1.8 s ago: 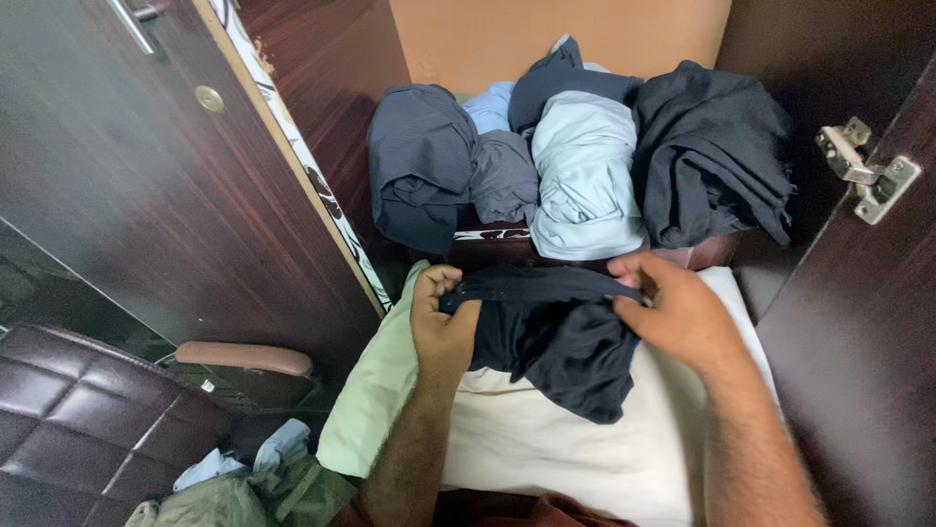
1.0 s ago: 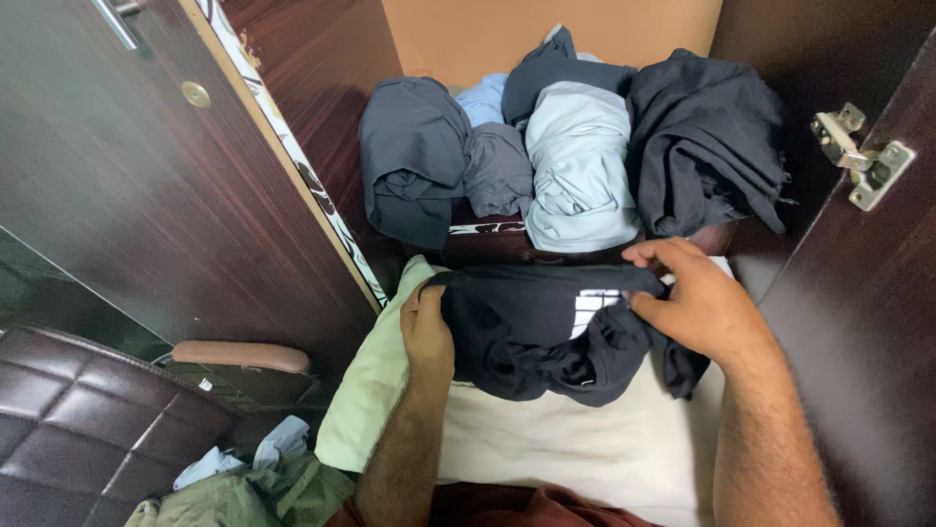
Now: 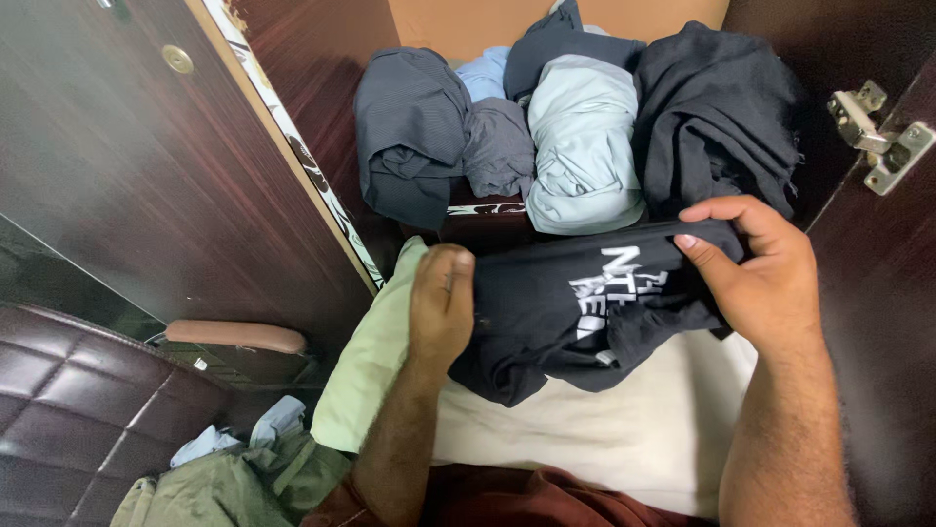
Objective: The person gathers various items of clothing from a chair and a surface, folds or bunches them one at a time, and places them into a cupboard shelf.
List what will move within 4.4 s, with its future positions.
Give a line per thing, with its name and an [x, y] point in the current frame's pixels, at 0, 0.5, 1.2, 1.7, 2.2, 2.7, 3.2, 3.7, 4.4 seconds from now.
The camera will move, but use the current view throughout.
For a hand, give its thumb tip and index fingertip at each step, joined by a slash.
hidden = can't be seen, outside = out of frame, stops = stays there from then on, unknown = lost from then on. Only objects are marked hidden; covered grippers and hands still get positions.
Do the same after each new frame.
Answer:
black T-shirt with white logo: [585, 307] [569, 304] [602, 286] [586, 286] [567, 275] [523, 316] [538, 311] [551, 281] [558, 299]
left hand: [474, 264]/[477, 268] [451, 275]/[448, 252] [604, 349]/[584, 304] [603, 363]/[573, 305] [523, 295]/[524, 271] [480, 261]/[477, 244] [520, 295]/[527, 251] [489, 215]/[490, 201] [579, 291]/[563, 243]
right hand: [679, 237]/[686, 217] [727, 255]/[698, 203] [707, 240]/[686, 180] [752, 211]/[681, 187] [641, 273]/[678, 177] [595, 340]/[591, 277] [600, 290]/[596, 269] [624, 249]/[630, 263] [586, 287]/[574, 284]

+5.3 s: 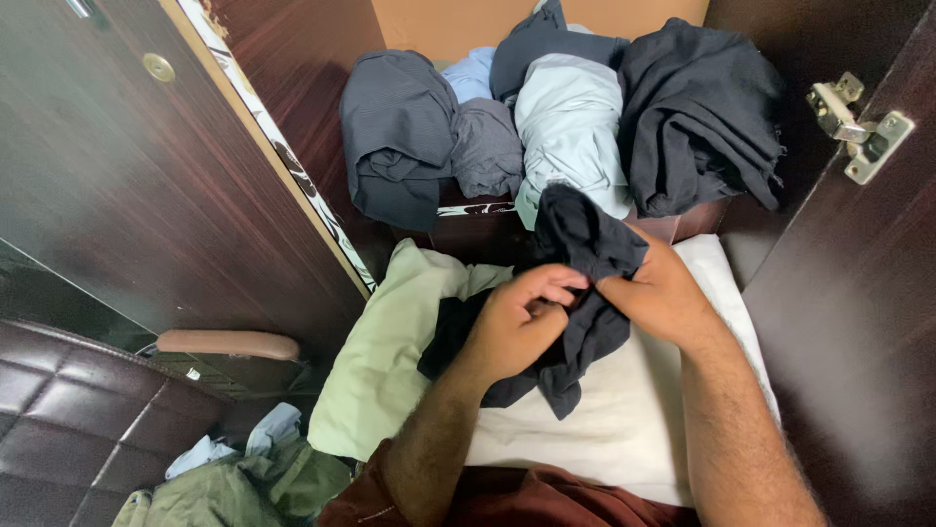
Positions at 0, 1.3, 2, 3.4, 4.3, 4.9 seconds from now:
black T-shirt with white logo: [567, 300] [594, 318] [528, 307] [546, 324] [522, 253] [548, 313]
left hand: [562, 318]/[574, 271] [569, 320]/[534, 243] [507, 273]/[495, 264] [541, 282]/[530, 255] [463, 171]/[495, 165] [505, 230]/[526, 232]
right hand: [598, 279]/[582, 250] [595, 287]/[575, 265] [571, 308]/[577, 236] [572, 299]/[569, 242] [565, 346]/[547, 276] [564, 327]/[578, 200]

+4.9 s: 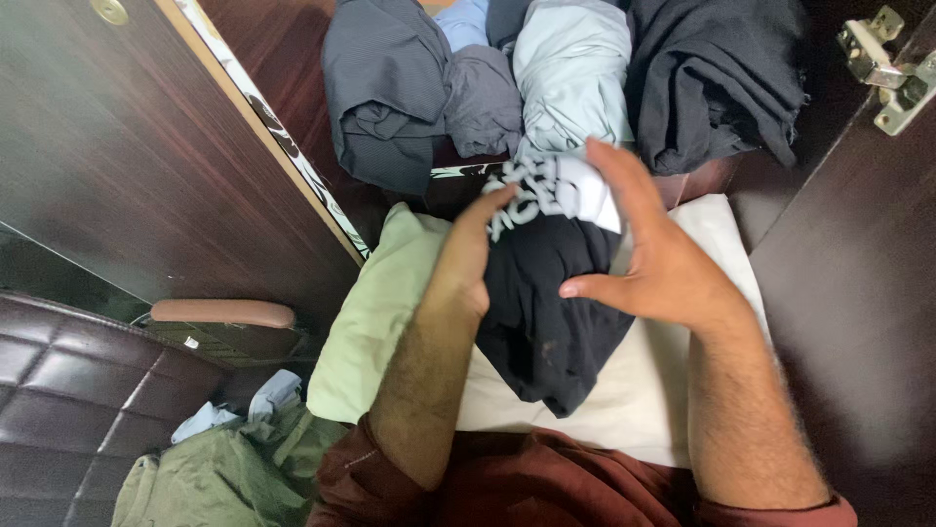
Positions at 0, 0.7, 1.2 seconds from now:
left hand: [503, 188]/[526, 189] [559, 250]/[541, 203] [506, 210]/[519, 202]
right hand: [566, 294]/[587, 152] [609, 216]/[591, 209] [545, 281]/[550, 180]

